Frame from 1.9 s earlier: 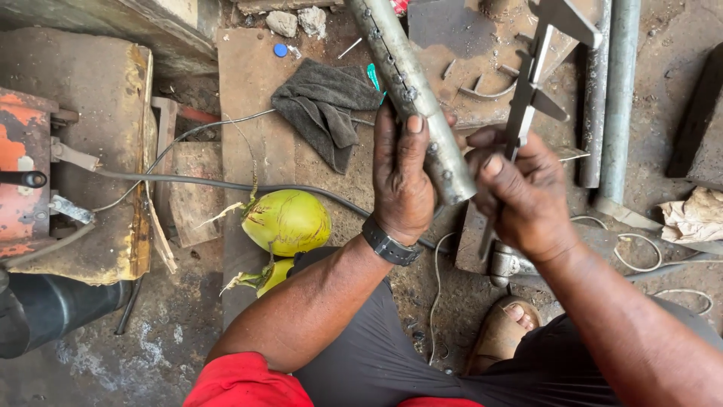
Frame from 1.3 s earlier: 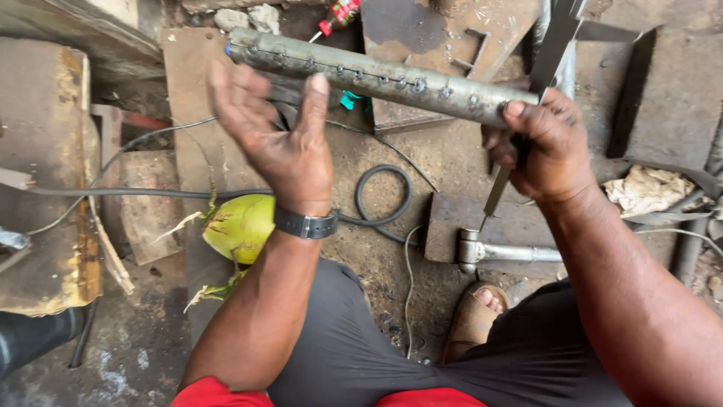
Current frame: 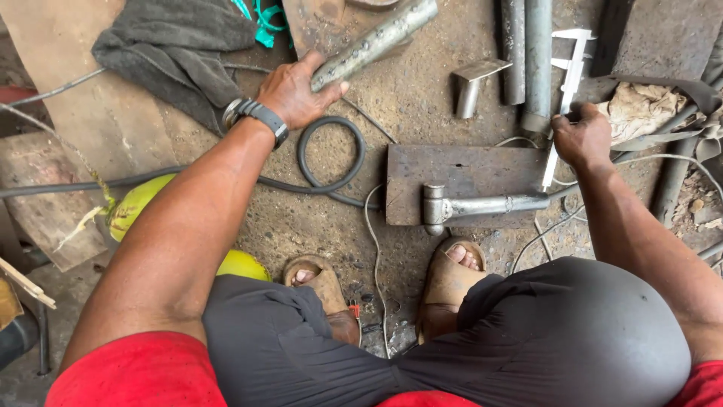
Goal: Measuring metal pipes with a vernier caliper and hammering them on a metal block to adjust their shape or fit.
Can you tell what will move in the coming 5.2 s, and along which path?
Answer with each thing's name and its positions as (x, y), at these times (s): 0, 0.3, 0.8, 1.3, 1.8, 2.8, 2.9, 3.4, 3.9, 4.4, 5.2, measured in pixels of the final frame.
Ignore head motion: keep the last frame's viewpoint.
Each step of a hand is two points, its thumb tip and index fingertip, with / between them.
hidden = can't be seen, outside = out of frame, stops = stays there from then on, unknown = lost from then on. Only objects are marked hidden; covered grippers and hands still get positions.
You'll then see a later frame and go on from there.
metal pipe with welded seam: (371, 45) (389, 31) (353, 29) (294, 92) (288, 88) (296, 102) (297, 102) (286, 99) (256, 101) (270, 93) (273, 92)
steel vernier caliper: (567, 99) (565, 98) outside outside outside outside outside outside outside outside outside
left hand: (346, 86)/(327, 69) (357, 98)/(344, 73) (372, 58)/(361, 49) (311, 96)/(248, 5) (300, 90)/outside (303, 83)/(265, 13) (303, 82)/(264, 15) (283, 74)/(259, 3) (230, 81)/(300, 121) (246, 83)/(312, 124) (259, 87)/(286, 45)
right hand: (555, 122)/(566, 106) (557, 125)/(568, 112) outside outside outside outside outside outside outside outside outside

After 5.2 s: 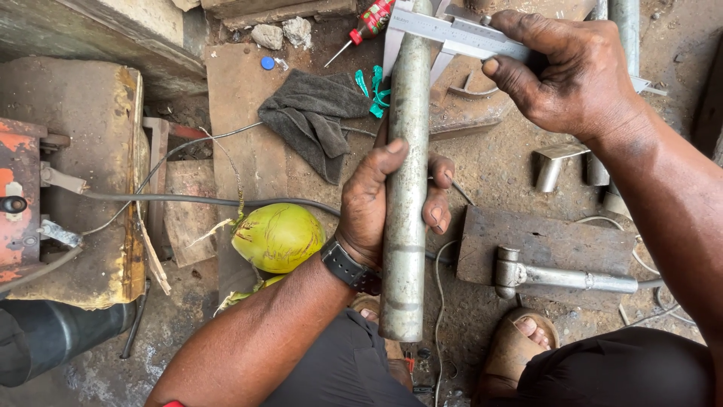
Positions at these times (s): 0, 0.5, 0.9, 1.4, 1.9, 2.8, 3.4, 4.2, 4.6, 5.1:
metal pipe with welded seam: (409, 153) (416, 143) (407, 101) (406, 120) (399, 128) (400, 129) (401, 131) (407, 125) (407, 108) (398, 111)
steel vernier caliper: (517, 52) (547, 22) (559, 23) (509, 62) (509, 78) (505, 77) (502, 79) (501, 77) (512, 59) (481, 87)
left hand: (403, 148)/(423, 123) (426, 163)/(420, 105) (426, 150)/(384, 77) (429, 145)/(385, 80) (425, 142)/(397, 83) (421, 140)/(405, 108) (422, 139)/(407, 112) (431, 144)/(410, 93) (432, 141)/(389, 79) (420, 138)/(380, 70)
right hand: (489, 62)/(496, 23) (524, 25)/(532, 4) (540, 37)/(550, 3) (489, 72)/(499, 33) (471, 87)/(480, 51) (475, 87)/(472, 46) (473, 90)/(470, 50) (480, 89)/(484, 49) (504, 77)/(513, 40) (473, 101)/(480, 60)

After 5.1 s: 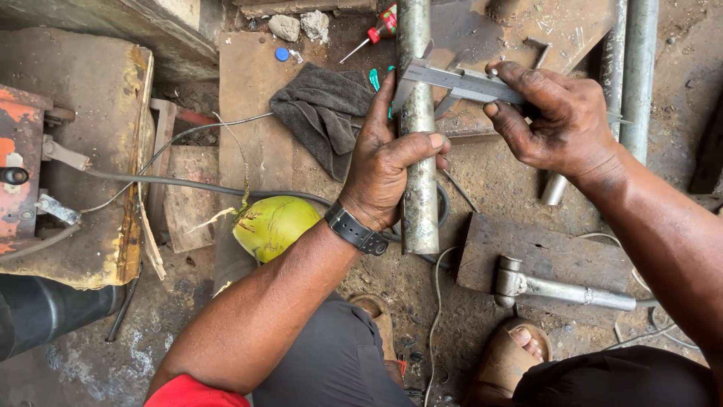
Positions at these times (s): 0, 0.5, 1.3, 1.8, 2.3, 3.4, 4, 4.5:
metal pipe with welded seam: (417, 111) (413, 113) (414, 115) (415, 115) (444, 113) (490, 125) (508, 117) (506, 119)
steel vernier caliper: (503, 94) (512, 94) (515, 99) (520, 89) (673, 133) (661, 182) stops
steel ball-peen hammer: (554, 291) (554, 291) (554, 291) (554, 291) (554, 291) (555, 268) (565, 181) (548, 106)
left hand: (438, 139)/(401, 69) (433, 140)/(409, 77) (430, 140)/(421, 95) (434, 141)/(409, 76) (439, 166)/(442, 88) (465, 152)/(474, 117) (489, 150)/(481, 113) (494, 147)/(480, 118)
right hand: (491, 107)/(503, 68) (487, 106)/(492, 66) (485, 108)/(488, 69) (494, 98)/(499, 61) (681, 39)/(694, 65) (553, 289)/(568, 274) (558, 233)/(561, 220) (538, 132)/(554, 131)

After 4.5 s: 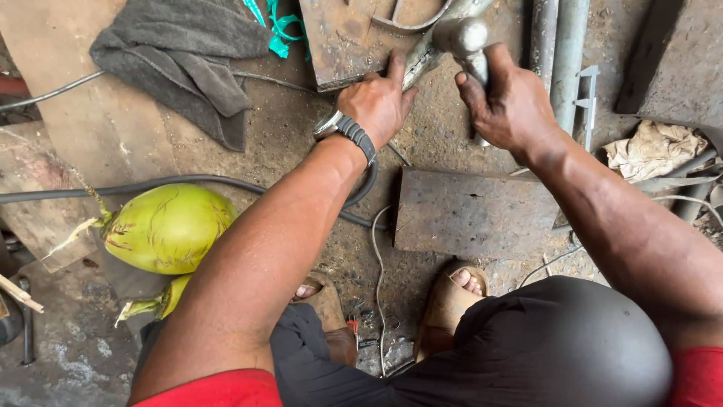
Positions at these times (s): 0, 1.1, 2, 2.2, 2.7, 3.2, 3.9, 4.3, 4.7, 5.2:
steel ball-peen hammer: (479, 74) (510, 71) (580, 65) (535, 69) (534, 81) (504, 92) (548, 53) (521, 75) (541, 88) (528, 118)
left hand: (416, 91)/(396, 51) (420, 91)/(401, 54) (411, 98)/(392, 57) (412, 103)/(393, 63) (412, 104)/(393, 65) (413, 104)/(396, 63) (414, 99)/(398, 59) (415, 95)/(398, 58) (419, 92)/(401, 48) (398, 119)/(377, 55)
right hand: (465, 74)/(484, 69) (480, 60)/(495, 70) (488, 56)/(494, 98) (484, 54)/(497, 52) (488, 54)/(501, 54) (458, 81)/(471, 77) (502, 29)/(513, 33) (471, 58)/(480, 52) (486, 50)/(495, 56) (482, 85)/(488, 62)

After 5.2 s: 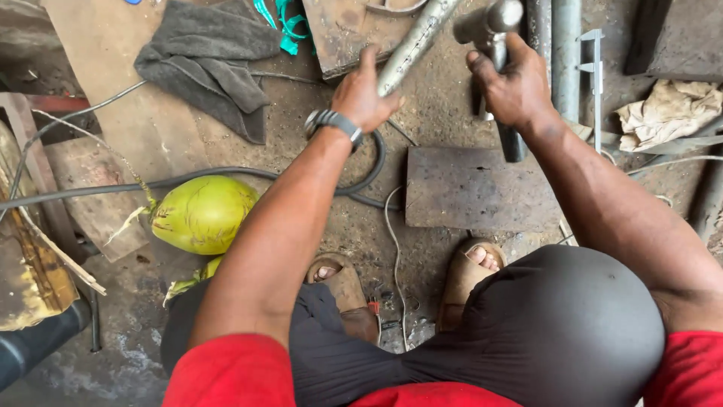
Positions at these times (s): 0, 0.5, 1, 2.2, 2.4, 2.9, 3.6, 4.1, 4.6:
metal pipe with welded seam: (418, 41) (423, 35) (428, 38) (410, 42) (397, 56) (385, 58) (371, 82) (363, 99) (368, 94)
steel vernier caliper: (596, 96) (596, 96) (596, 96) (596, 96) (593, 105) (644, 65) outside outside outside
steel ball-peen hammer: (500, 68) (500, 61) (495, 21) (496, 201) (498, 210) stops
left hand: (402, 100)/(379, 42) (413, 91)/(394, 86) (413, 81)/(401, 77) (401, 104)/(391, 94) (401, 144)/(397, 138) (407, 175)/(403, 143) (396, 186)/(395, 161) (388, 195)/(387, 164) (389, 201)/(386, 172)
right hand: (473, 55)/(479, 33) (478, 47)/(487, 30) (472, 6)/(488, 0) (488, 199)/(492, 182) (571, 129)/(598, 124) (635, 95)/(653, 94) outside outside outside

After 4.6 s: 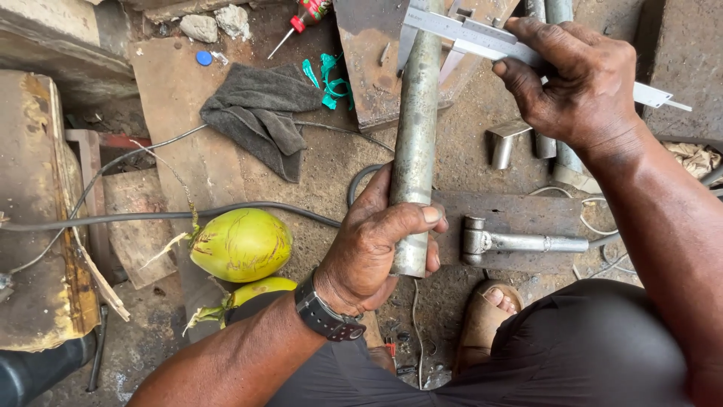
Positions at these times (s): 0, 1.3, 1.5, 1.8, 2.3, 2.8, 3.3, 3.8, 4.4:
metal pipe with welded seam: (417, 130) (417, 131) (418, 132) (415, 129) (398, 118) (397, 118) (401, 121) (403, 131) (404, 133)
steel vernier caliper: (537, 59) (542, 53) (546, 50) (537, 55) (531, 37) (540, 32) stops
left hand: (433, 214)/(426, 194) (432, 222)/(425, 195) (433, 224)/(428, 190) (433, 216)/(425, 188) (377, 198)/(441, 157) (373, 196)/(437, 155) (375, 198)/(439, 155) (383, 217)/(445, 170) (386, 219)/(447, 171)
right hand: (497, 60)/(515, 23) (500, 55)/(516, 17) (503, 52)/(520, 15) (505, 56)/(518, 17) (505, 42)/(526, 3) (492, 41)/outside (485, 40)/outside stops

